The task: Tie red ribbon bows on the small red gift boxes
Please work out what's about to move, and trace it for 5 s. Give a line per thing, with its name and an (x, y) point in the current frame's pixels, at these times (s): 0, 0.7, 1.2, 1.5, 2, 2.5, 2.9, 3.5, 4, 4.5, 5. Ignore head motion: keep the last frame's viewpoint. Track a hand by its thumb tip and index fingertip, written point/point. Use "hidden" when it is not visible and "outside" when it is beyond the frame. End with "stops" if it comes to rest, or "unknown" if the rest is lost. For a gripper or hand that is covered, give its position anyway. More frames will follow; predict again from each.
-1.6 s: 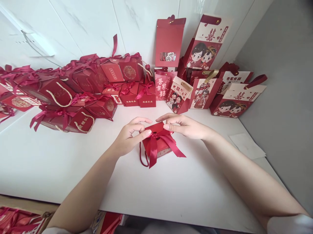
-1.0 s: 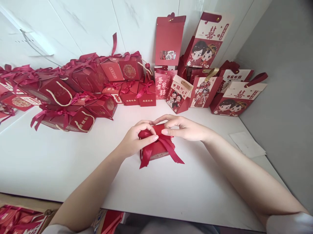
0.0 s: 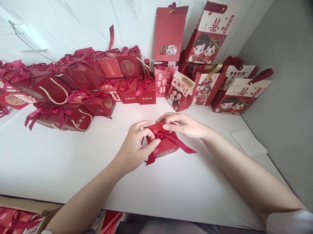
left hand: (158, 140)/(154, 145) (156, 146)/(150, 151) (160, 144)/(154, 145) (158, 141)/(153, 145) (166, 156)/(157, 147) (157, 144)/(155, 144) (155, 145)/(158, 148) (154, 137)/(155, 134) (157, 134)/(151, 140) (152, 129)/(147, 135) (151, 127)/(144, 134)
right hand: (163, 127)/(172, 134) (163, 128)/(170, 135) (164, 126)/(174, 133) (164, 127)/(172, 134) (164, 126)/(172, 134) (164, 127)/(169, 135) (163, 126)/(171, 133) (164, 127)/(172, 133) (166, 126)/(174, 132) (165, 122)/(170, 129) (170, 127)/(165, 120)

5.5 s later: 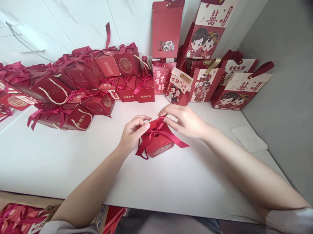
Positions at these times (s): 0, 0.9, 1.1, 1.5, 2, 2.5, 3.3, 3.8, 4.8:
red gift box with bow and red cord handle: (157, 138) (155, 128) (153, 121) (151, 117) (151, 117) (153, 117) (152, 117) (148, 115) (149, 112)
left hand: (150, 124)/(143, 134) (128, 122)/(146, 117) (151, 141)/(147, 113) (137, 119)/(143, 112) (139, 117)/(144, 112) (142, 118)/(144, 110) (141, 119)/(143, 111) (136, 116)/(140, 110) (137, 111)/(141, 109)
right hand: (166, 119)/(161, 121) (170, 134)/(160, 97) (163, 129)/(164, 89) (163, 120)/(157, 104) (164, 118)/(157, 105) (164, 117)/(159, 107) (162, 123)/(159, 108) (158, 130)/(159, 109) (158, 124)/(158, 109)

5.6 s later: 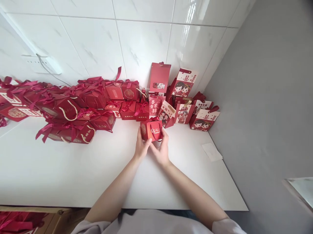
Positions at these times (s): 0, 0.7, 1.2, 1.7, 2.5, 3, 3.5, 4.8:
red gift box with bow and red cord handle: (152, 131) (153, 130) (149, 130) (158, 133) (149, 125) (146, 125) (146, 126) (157, 132)
left hand: (150, 137)/(142, 125) (143, 131)/(145, 125) (138, 130)/(146, 127) (144, 130)/(150, 128) (138, 126)/(151, 128) (136, 129)/(153, 130) (136, 129)/(152, 131) (154, 142)/(145, 126)
right hand: (151, 142)/(163, 128) (158, 135)/(158, 128) (162, 135)/(160, 128) (163, 136)/(163, 129) (158, 135)/(160, 125) (160, 134)/(157, 129) (159, 134)/(155, 133) (168, 130)/(161, 128)

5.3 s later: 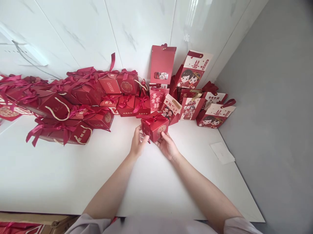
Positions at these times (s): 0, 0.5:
red gift box with bow and red cord handle: (155, 127) (159, 133)

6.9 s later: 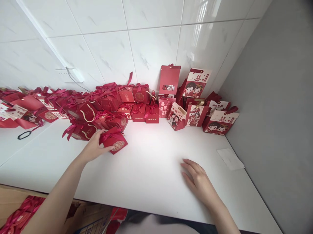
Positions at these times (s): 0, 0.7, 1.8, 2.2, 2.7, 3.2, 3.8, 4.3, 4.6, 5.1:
red gift box with bow and cream rope handle: (114, 140) (158, 141) (160, 143) (159, 144) (159, 143) (156, 144) (157, 147) (155, 146) stops
left hand: (115, 146)/(106, 129) (145, 139)/(153, 135) (154, 138)/(150, 143) (152, 137)/(151, 139) (152, 140)/(145, 146) (148, 137)/(149, 138) (149, 136)/(149, 136) (150, 140)/(149, 142) (149, 142)/(147, 142) (145, 139)/(146, 139)
right hand: (185, 174)/(182, 166) (162, 151)/(158, 148) (178, 139)/(178, 139) (177, 140)/(177, 139) (168, 146)/(168, 143) (162, 152)/(163, 154) (159, 165)/(159, 165) (166, 148)/(164, 144) (168, 145)/(169, 146) (162, 150)/(167, 157)

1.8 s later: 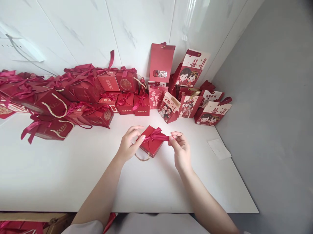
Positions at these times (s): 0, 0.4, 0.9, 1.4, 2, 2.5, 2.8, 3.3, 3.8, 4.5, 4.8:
red gift box with bow and cream rope handle: (151, 141) (150, 142) (149, 141) (146, 143) (148, 147) (145, 145) (144, 146) (143, 146) (145, 145) stops
left hand: (143, 136)/(140, 142) (141, 135)/(140, 137) (141, 138)/(134, 145) (137, 135)/(138, 136) (138, 134)/(138, 134) (139, 139)/(138, 140) (137, 141)/(135, 140) (133, 138)/(134, 137) (138, 131)/(143, 131) (143, 136)/(144, 135) (140, 132)/(145, 133)
right hand: (171, 136)/(171, 135) (170, 137)/(169, 136) (160, 145)/(160, 141) (153, 152)/(155, 155) (151, 169)/(151, 169) (157, 146)/(156, 142) (159, 143)/(161, 144) (153, 150)/(159, 156) (152, 153)/(154, 163) (154, 151)/(154, 152) (157, 149)/(156, 151)

